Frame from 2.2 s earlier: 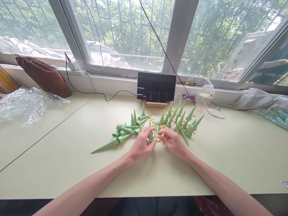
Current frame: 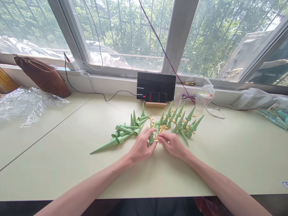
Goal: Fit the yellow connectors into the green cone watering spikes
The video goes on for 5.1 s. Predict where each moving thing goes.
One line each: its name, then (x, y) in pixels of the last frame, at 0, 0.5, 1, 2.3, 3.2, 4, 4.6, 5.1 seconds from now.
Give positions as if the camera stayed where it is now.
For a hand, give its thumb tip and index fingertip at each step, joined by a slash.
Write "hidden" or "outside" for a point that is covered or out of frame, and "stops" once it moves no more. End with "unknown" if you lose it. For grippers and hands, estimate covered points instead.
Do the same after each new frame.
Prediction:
right hand: (159, 138)/(157, 141) (159, 138)/(158, 140) (159, 138)/(161, 144) (157, 141)/(162, 145) (157, 142)/(166, 146) stops

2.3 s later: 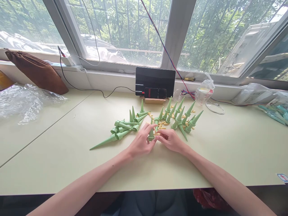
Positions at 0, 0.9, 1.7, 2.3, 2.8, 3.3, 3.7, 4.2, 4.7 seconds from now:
right hand: (156, 136)/(161, 141) (156, 137)/(165, 141) (157, 135)/(166, 143) (156, 138)/(165, 141) (157, 136)/(167, 142) (156, 138)/(167, 140) (157, 136)/(167, 142) (156, 138)/(166, 141) (157, 136)/(167, 143)

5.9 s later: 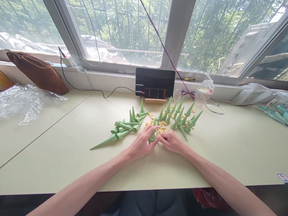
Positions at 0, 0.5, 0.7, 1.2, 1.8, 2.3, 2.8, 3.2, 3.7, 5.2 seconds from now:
left hand: (157, 140)/(161, 128) (157, 140)/(162, 129) (158, 140)/(162, 129) (156, 140)/(161, 133) (157, 140)/(161, 134) (157, 139)/(161, 133) (157, 140)/(161, 134) (156, 140)/(161, 133) (156, 139)/(160, 134) (160, 142)/(160, 130)
right hand: (156, 137)/(167, 142) (156, 137)/(167, 141) (157, 136)/(167, 142) (156, 138)/(166, 141) (157, 136)/(166, 142) (157, 137)/(165, 142) (157, 136)/(166, 142) (157, 136)/(165, 144) (156, 135)/(161, 145) (157, 138)/(165, 144)

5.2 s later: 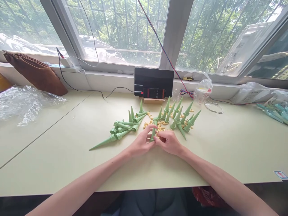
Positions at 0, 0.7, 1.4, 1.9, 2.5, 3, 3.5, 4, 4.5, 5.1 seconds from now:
green cone watering spike: (153, 134) (153, 134) (155, 138) (156, 137) (157, 138) (179, 120) (175, 123) stops
left hand: (159, 141)/(159, 130) (159, 142)/(158, 130) (158, 144)/(159, 126) (157, 143)/(160, 135) (156, 144)/(159, 136) (154, 134)/(155, 135) (156, 139)/(152, 146) (157, 140)/(151, 148) (157, 140)/(154, 147) (153, 134)/(143, 144)
right hand: (156, 137)/(164, 144) (155, 137)/(162, 143) (160, 129)/(161, 133) (163, 129)/(162, 136) (163, 131)/(161, 134) (191, 116)/(188, 119) (177, 120)/(181, 126) (178, 122)/(181, 125) (178, 120)/(176, 118) (155, 140)/(163, 146)

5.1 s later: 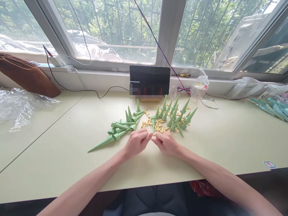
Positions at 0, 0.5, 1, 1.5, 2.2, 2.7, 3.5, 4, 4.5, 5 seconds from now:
green cone watering spike: (135, 125) (138, 122) (137, 124) (140, 126) (140, 124) (145, 123) (139, 120) stops
left hand: (151, 133)/(141, 143) (138, 126)/(139, 127) (138, 128)/(138, 128) (141, 130)/(140, 128) (143, 127)/(141, 124) (143, 122)/(143, 124) (137, 120)/(138, 121) stops
right hand: (153, 139)/(161, 144) (148, 137)/(157, 142) (147, 142)/(149, 146) (149, 141)/(150, 145) (148, 140)/(147, 143) (147, 139)/(153, 144) (154, 136)/(148, 139) (151, 135)/(144, 133) (145, 140)/(142, 135) (146, 140)/(142, 134)

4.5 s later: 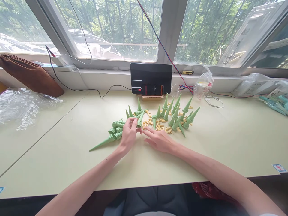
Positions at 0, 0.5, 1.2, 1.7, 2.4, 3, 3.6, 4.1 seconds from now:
green cone watering spike: (140, 121) (141, 122) (141, 122) (143, 122) (143, 120) (146, 122) (149, 125) (149, 124)
small yellow connector: hidden hidden hidden (145, 132) (148, 131) (154, 124) (153, 126) (152, 126)
left hand: (138, 119)/(139, 120) (140, 119)/(139, 122) (141, 120)/(139, 123) (142, 120)/(141, 123) (145, 122)/(144, 120) (150, 126)/(152, 121) (153, 128)/(154, 126) (152, 128)/(153, 126)
right hand: (146, 139)/(143, 134) (147, 139)/(143, 134) (149, 138)/(144, 135) (151, 135)/(146, 137) (152, 136)/(147, 137) (158, 128)/(153, 124) (156, 129)/(151, 126) (156, 129)/(151, 126)

